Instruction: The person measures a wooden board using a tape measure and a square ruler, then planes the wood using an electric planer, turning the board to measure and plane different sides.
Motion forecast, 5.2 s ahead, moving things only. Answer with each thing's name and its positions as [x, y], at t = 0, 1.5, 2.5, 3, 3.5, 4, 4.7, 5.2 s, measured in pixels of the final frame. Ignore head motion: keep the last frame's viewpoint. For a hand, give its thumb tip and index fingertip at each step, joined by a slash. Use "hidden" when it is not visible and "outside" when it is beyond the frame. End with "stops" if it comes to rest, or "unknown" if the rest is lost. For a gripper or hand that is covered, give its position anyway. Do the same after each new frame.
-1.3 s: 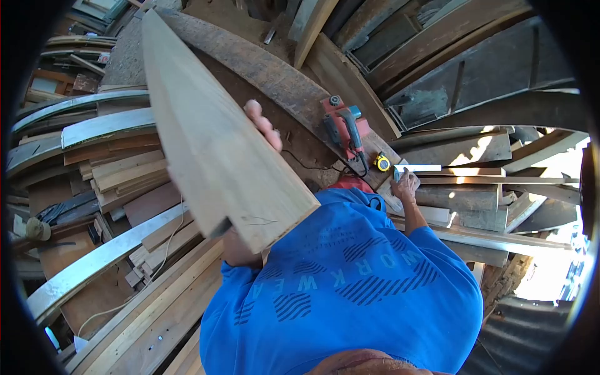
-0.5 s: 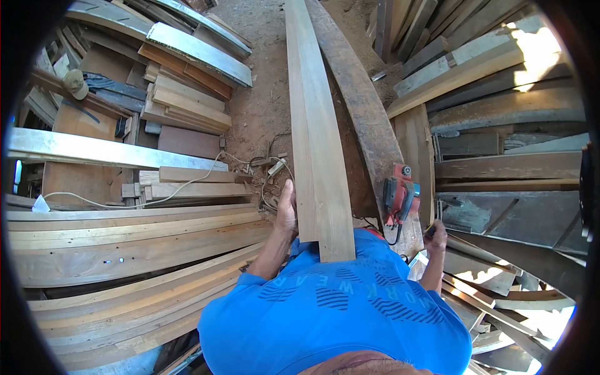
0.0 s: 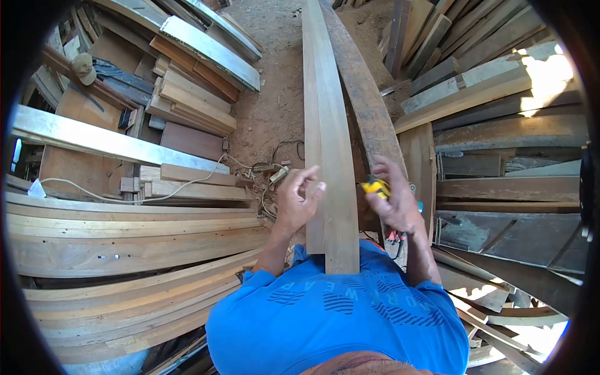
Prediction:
long notched wooden board: [327, 131] [328, 145] [376, 116] [398, 49] [386, 92] [351, 123] [384, 137] [386, 147]
yellow tape measure: [377, 188] [396, 165] hidden hidden hidden hidden hidden hidden
red electric planer: [397, 230] [397, 230] [397, 230] [397, 230] [397, 230] [407, 204] [430, 213] [421, 206]
left hand: [319, 186]/[314, 169] [302, 166]/[301, 168] [319, 132]/[407, 121] [341, 61]/[440, 36] [353, 104]/[399, 94] [351, 229]/[346, 220] [387, 188]/[377, 176] [371, 191]/[371, 198]
right hand: [371, 196]/[379, 160] [394, 174]/[384, 155] [413, 264]/[423, 263] [413, 265]/[421, 264] [415, 233]/[421, 228] [403, 217]/[414, 211] [427, 231]/[427, 230] [427, 217]/[417, 223]

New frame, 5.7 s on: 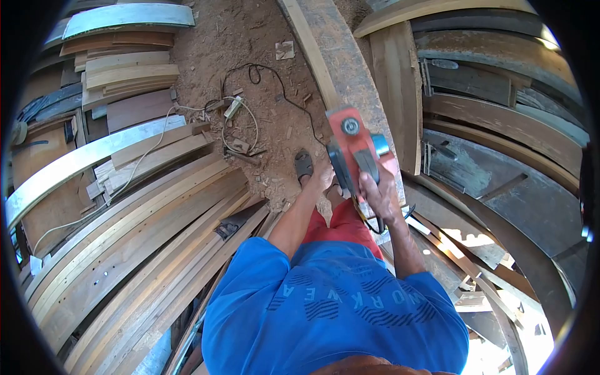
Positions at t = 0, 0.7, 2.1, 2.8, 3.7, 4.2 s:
red electric planer: [356, 153] [324, 82] [363, 186] outside [326, 76] [351, 144]
left hand: [334, 153]/[339, 149] [332, 189]/[328, 181] [304, 204]/[302, 198] [286, 150]/[283, 147] [289, 187]/[289, 180] [294, 195]/[298, 185]
right hand: [362, 173]/[361, 171] [319, 54]/[326, 74] [359, 189]/[357, 184] [299, 15]/[302, 34] [336, 74]/[339, 97] [354, 171]/[353, 171]

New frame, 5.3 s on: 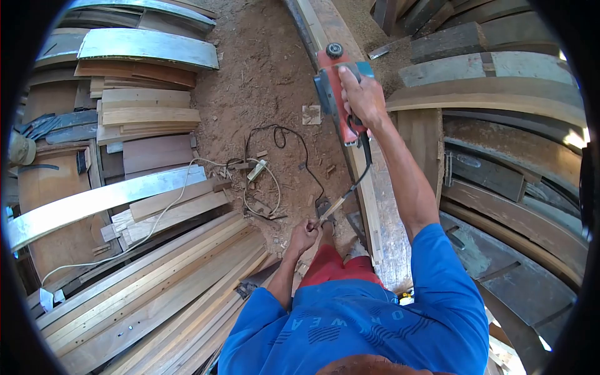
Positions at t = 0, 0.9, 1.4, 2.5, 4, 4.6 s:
long notched wooden board: [317, 37] [317, 37] [352, 164] [398, 217] [303, 246] [281, 255]
yellow tape measure: [405, 298] [405, 298] hidden hidden [405, 295] [419, 281]
red electric planer: [342, 89] [422, 238] [403, 260] [383, 247] [392, 255] [392, 255]
left hand: [317, 229]/[314, 222] [365, 219]/[343, 204] [366, 235]/[361, 226] outside [296, 363]/[355, 341] [268, 343]/[305, 318]
right hand: [342, 69]/[343, 88] [427, 245]/[420, 247] [407, 270]/[403, 273] [399, 254]/[392, 258] [404, 303]/[420, 300] [414, 290]/[428, 282]

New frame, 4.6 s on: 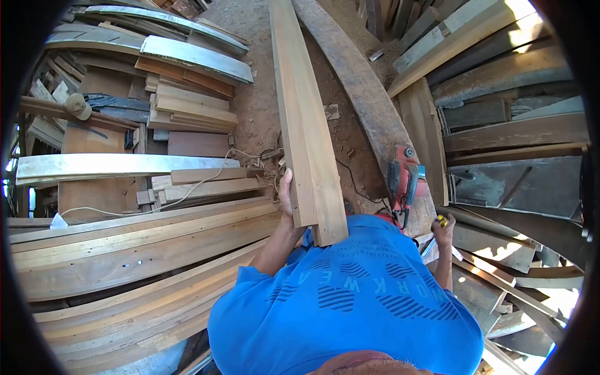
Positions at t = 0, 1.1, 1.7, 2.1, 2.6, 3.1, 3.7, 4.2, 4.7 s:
long notched wooden board: [303, 117] [295, 133] [295, 135] [296, 137] [300, 126] [334, 98] [365, 107] [357, 123] [355, 125]
yellow tape measure: [442, 221] [388, 177] [326, 161] [350, 160] [427, 165] [417, 215] [419, 223] stops
metal square ruler: hidden hidden hidden hidden hidden hidden hidden [422, 260] [431, 244]
left hand: [286, 169]/[321, 160] [276, 181]/[315, 168] [271, 180]/[309, 166] [274, 181]/[316, 169] [287, 182]/[327, 173] [352, 178]/[368, 177] [373, 175]/[386, 180] [366, 182]/[376, 191] [358, 191]/[370, 200]
right hand: [436, 222]/[449, 214] [391, 186]/[384, 177] [325, 169]/[322, 156] [348, 166]/[344, 152] [419, 165]/[429, 152] [420, 216]/[431, 213] [434, 231]/[431, 234] [425, 256]/[428, 256] [420, 257]/[419, 259]

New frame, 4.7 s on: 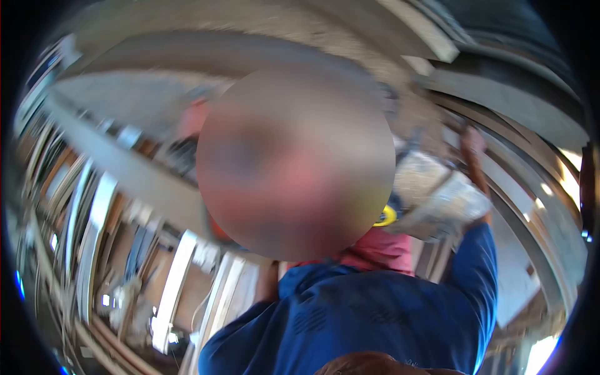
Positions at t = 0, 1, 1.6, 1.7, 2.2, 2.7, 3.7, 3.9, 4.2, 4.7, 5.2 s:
long notched wooden board: [145, 183] [146, 346] [177, 357] [177, 358] [176, 354] [172, 363] [165, 357] [165, 357] [163, 356] [155, 345] [134, 341]
metal square ruler: [459, 162] hidden [165, 308] [165, 308] [186, 325] [134, 288] [118, 269] [119, 262] [117, 265] [103, 320] [447, 160]
left hand: [237, 237]/[270, 215] [193, 348]/[194, 336] [211, 352]/[220, 349] [209, 351]/[219, 351] [211, 346]/[217, 341] [219, 368]/[203, 339] [221, 361]/[206, 331] [219, 361]/[209, 330] [220, 359]/[208, 327] [198, 343]/[198, 335] [193, 339]/[201, 319]

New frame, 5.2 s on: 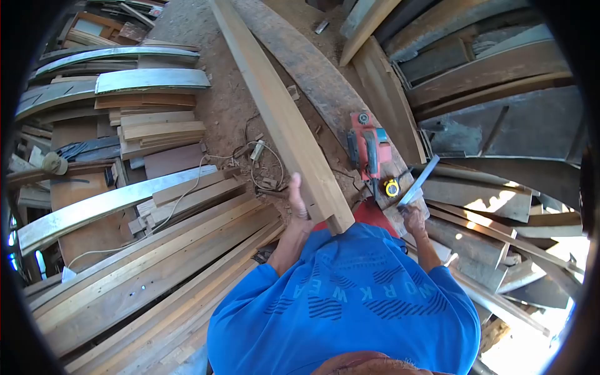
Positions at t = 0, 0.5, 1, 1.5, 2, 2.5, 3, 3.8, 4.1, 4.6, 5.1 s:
long notched wooden board: [279, 112] [299, 91] [300, 89] [299, 70] [320, 86] [305, 72] [305, 72] [305, 72] [305, 72] [270, 31] [251, 15]
red electric planer: [368, 147] [368, 147] [373, 139] [390, 143] [370, 132] [349, 126] [290, 58] [360, 135] [327, 91] [289, 52] [264, 28]
metal square ruler: [417, 184] [423, 164] stops
left hand: [293, 175]/[317, 167] [338, 166]/[348, 163] [352, 161]/[342, 154] [348, 121]/[333, 112] [346, 143]/[340, 133] [374, 208]/[380, 205] [325, 175]/[322, 172] [326, 194]/[326, 184] [311, 169]/[311, 160] [301, 96]/[295, 95] [292, 64]/[291, 63]
right hand: [403, 214]/[403, 208] [393, 160]/[399, 152] [371, 146]/[374, 144] [390, 150]/[394, 151] [378, 141]/[377, 149] [352, 135]/[357, 139] [281, 45]/[292, 57] [365, 146]/[367, 149] [328, 94]/[334, 105] [288, 50]/[297, 60] [260, 22]/[268, 30]

